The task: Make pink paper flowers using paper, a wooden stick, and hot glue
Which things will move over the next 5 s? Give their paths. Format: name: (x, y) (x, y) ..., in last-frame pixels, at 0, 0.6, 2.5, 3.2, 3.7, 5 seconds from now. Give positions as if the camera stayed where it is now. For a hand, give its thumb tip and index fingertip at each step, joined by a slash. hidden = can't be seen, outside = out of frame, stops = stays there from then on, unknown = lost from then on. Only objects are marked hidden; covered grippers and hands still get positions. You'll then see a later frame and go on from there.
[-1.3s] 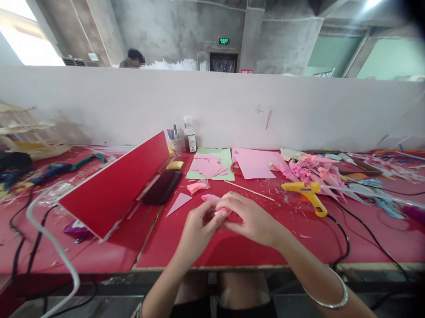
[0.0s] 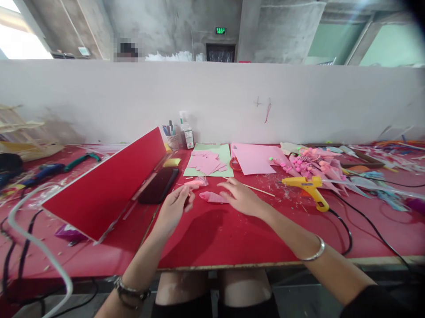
pink paper petal piece: (214, 197) (224, 183) hidden hidden hidden hidden
left hand: (192, 187)/(197, 192) (195, 163)/(197, 175) (222, 163)/(235, 151) unknown
right hand: (222, 193)/(217, 186) (225, 189)/(223, 182) (212, 190)/(214, 156) (208, 214)/(208, 168) (216, 199)/(214, 161) (211, 219)/(205, 180)

